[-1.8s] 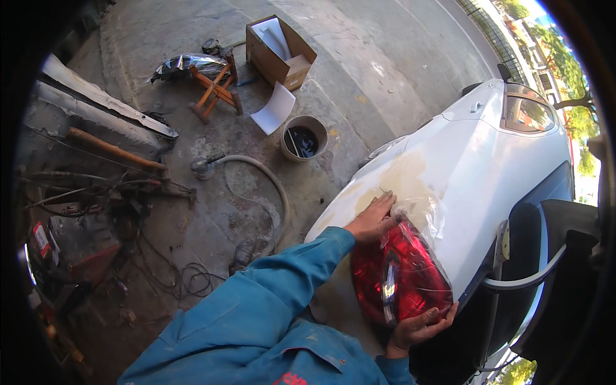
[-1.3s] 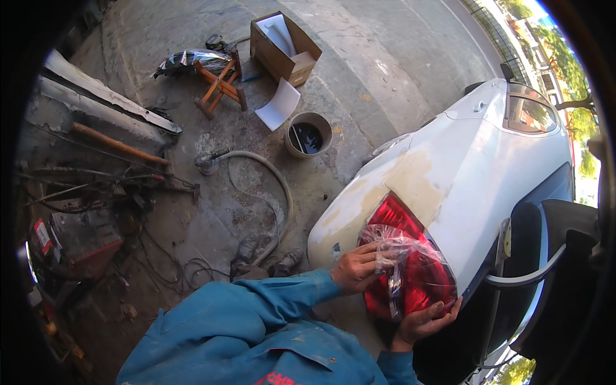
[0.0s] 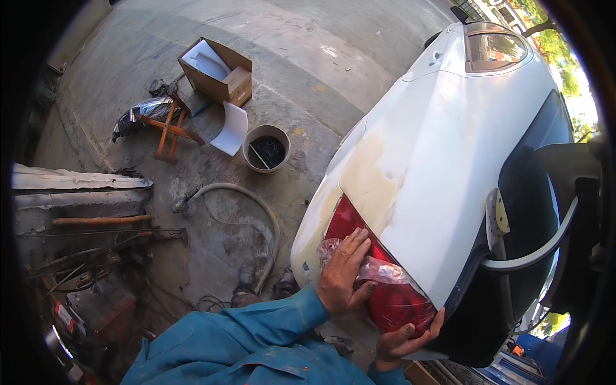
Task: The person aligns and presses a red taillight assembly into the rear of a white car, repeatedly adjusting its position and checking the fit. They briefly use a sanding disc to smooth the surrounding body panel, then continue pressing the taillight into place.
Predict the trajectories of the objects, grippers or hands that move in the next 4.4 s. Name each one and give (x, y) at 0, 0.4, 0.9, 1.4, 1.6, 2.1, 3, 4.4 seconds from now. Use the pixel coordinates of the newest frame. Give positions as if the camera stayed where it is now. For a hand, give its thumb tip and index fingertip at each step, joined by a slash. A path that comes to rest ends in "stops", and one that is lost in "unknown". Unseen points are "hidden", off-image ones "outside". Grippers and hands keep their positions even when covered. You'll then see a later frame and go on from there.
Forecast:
red taillight assembly with plastic film: (383, 279) (378, 277) (380, 279) (379, 291) (381, 296) (380, 296) (380, 287) (374, 282)
left hand: (376, 279)/(369, 242) (362, 275)/(363, 241) (362, 274)/(362, 239) (362, 283)/(356, 231) (364, 277)/(353, 225) (363, 270)/(344, 215) (366, 272)/(350, 211) (341, 227)/(341, 204)
right hand: (411, 327)/(440, 309) (405, 332)/(436, 314) (402, 331)/(436, 313) (385, 339)/(423, 318) (380, 339)/(420, 318) (380, 333)/(418, 312) (394, 316)/(437, 301) (399, 315)/(437, 300)

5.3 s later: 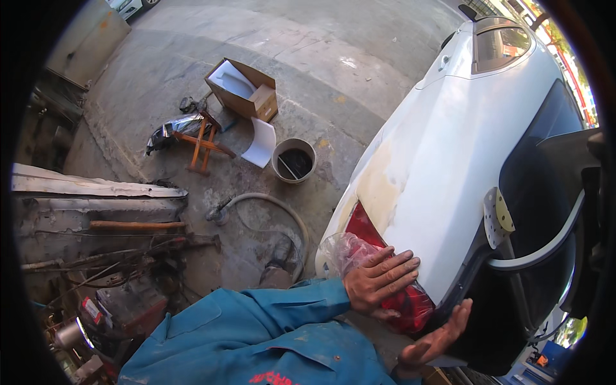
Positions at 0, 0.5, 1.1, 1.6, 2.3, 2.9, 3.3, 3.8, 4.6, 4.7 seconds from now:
left hand: (396, 312)/(414, 272) (397, 308)/(418, 270) (402, 302)/(418, 263) (355, 216)/(356, 205) (363, 211)/(366, 196) (365, 197)/(362, 188) (372, 176)/(372, 172) (360, 213)/(360, 196) (329, 222)/(333, 216) (314, 224)/(316, 224)
right hand: (427, 340)/(464, 308) (422, 317)/(440, 286) (428, 309)/(444, 283) (426, 307)/(433, 287) (426, 308)/(430, 291) stops

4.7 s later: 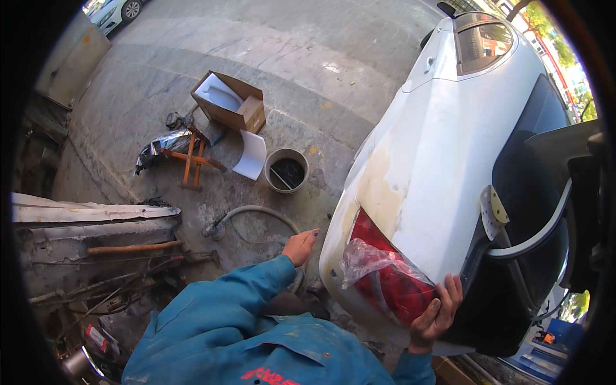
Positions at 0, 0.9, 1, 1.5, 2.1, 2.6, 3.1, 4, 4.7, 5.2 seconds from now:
yellow perforated sanding disc: (493, 211) (501, 202) (504, 214) (276, 333) (187, 281) (208, 297) (206, 293) (202, 241) (191, 230) (176, 197)
grey orbital sander with hose: (214, 231) (214, 231) (214, 231) (214, 231) (214, 231) (214, 231) (222, 228) (247, 277) (239, 281) (231, 268)
left hand: (316, 233)/(317, 233) (242, 249)/(244, 244) (233, 262)/(234, 251) (265, 353)/(271, 322) (184, 286)/(183, 280) (208, 302)/(203, 297) (206, 298)/(198, 293) (191, 238)/(211, 215) (182, 214)/(213, 200) (169, 178)/(199, 173)
right hand: (437, 300)/(438, 285) (494, 218)/(500, 208) (501, 231)/(500, 219) (291, 326)/(284, 323) (243, 281)/(249, 277) (240, 243)/(240, 235) (229, 237)/(229, 233) (241, 299)/(242, 290) (221, 287)/(213, 270) (215, 286)/(214, 270)

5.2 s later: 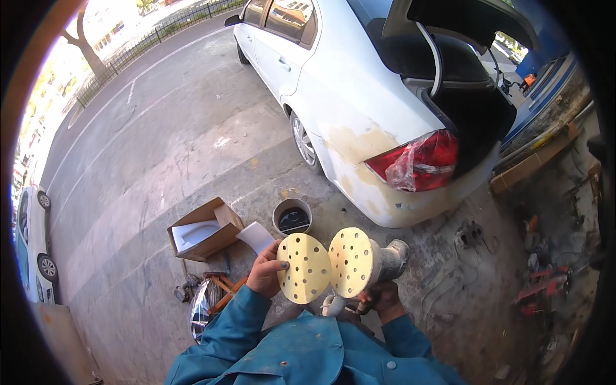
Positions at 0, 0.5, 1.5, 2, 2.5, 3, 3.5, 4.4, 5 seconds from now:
yellow perforated sanding disc: (303, 268) (252, 267) (369, 98) (475, 146) (479, 170) (484, 179) stops
grey orbital sander with hose: (371, 263) (396, 261) (372, 242) (339, 247) (282, 229) (291, 211) (313, 176) (334, 157) (334, 157)
left hand: (286, 266)/(295, 241) (246, 265)/(239, 255) (385, 115)/(409, 91) (457, 159)/(475, 153) (445, 176)/(452, 170) (444, 183)/(453, 175) (450, 171)/(453, 170) (469, 159)/(471, 166) (472, 158)/(473, 167)
right hand: (378, 284)/(364, 281) (395, 285)/(392, 276) (369, 260)/(366, 262) (322, 250)/(323, 254) (266, 226)/(269, 233) (276, 203)/(276, 211) (297, 166)/(299, 170) (319, 146)/(324, 154) (320, 146)/(324, 155)

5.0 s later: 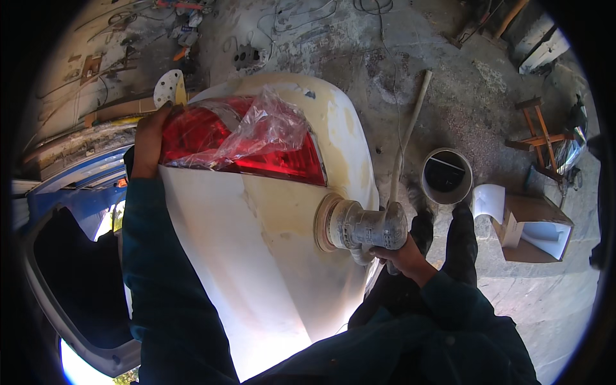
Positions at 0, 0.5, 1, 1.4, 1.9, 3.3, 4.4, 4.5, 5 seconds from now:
red taillight assembly with plastic film: (244, 138) (240, 142) (242, 141) (236, 147) (232, 146) (244, 133) (234, 123) (234, 125) (237, 141)
yellow perforated sanding disc: (170, 90) (168, 95) (172, 94) (167, 98) (169, 93) (356, 58) stops
grey orbital sander with hose: (364, 226) (371, 221) (467, 183) (502, 172) (507, 178) (490, 163) stops
left hand: (167, 116)/(173, 105) (170, 122)/(175, 112) (165, 125)/(169, 111) (157, 132)/(163, 121) (154, 122)/(162, 119) (161, 118)/(170, 116) (167, 126)/(176, 122) (167, 126)/(177, 123) (168, 125)/(174, 118)
right hand: (371, 254)/(373, 237) (378, 247)/(381, 238) (463, 194)/(462, 195) (506, 179)/(507, 180) (507, 192)/(506, 192) (314, 134)/(331, 103) (299, 165)/(306, 135) (299, 165)/(306, 135) (325, 220)/(322, 185)

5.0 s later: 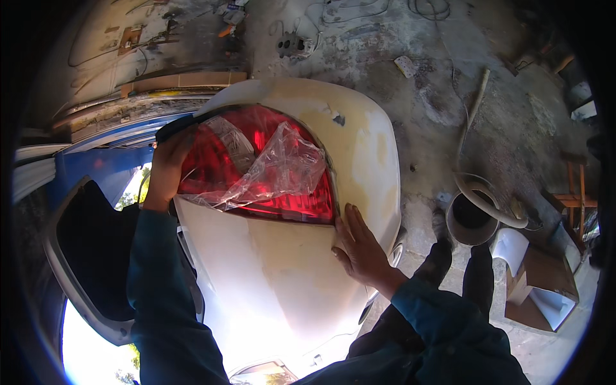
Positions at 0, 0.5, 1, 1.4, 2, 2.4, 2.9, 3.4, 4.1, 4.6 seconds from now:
red taillight assembly with plastic film: (255, 166) (258, 164) (260, 163) (259, 165) (262, 163) (263, 167) (255, 163) (248, 161) (234, 165) (223, 160)
left hand: (188, 139)/(196, 128) (195, 136)/(199, 126) (188, 135)/(198, 131) (185, 133)/(196, 128) (195, 125)/(201, 120) (204, 124)/(208, 118) (200, 130)/(205, 121) (200, 124)/(208, 128) (196, 147)/(188, 143) (199, 155)/(188, 160)
right hand: (334, 249)/(338, 217) (340, 254)/(342, 221) (340, 234)/(348, 222) (341, 228)/(355, 226) (370, 214)/(372, 209) (382, 215)/(384, 211) (355, 249)/(361, 207) (378, 212)/(373, 193) (392, 106)/(393, 107) (303, 77)/(313, 80)

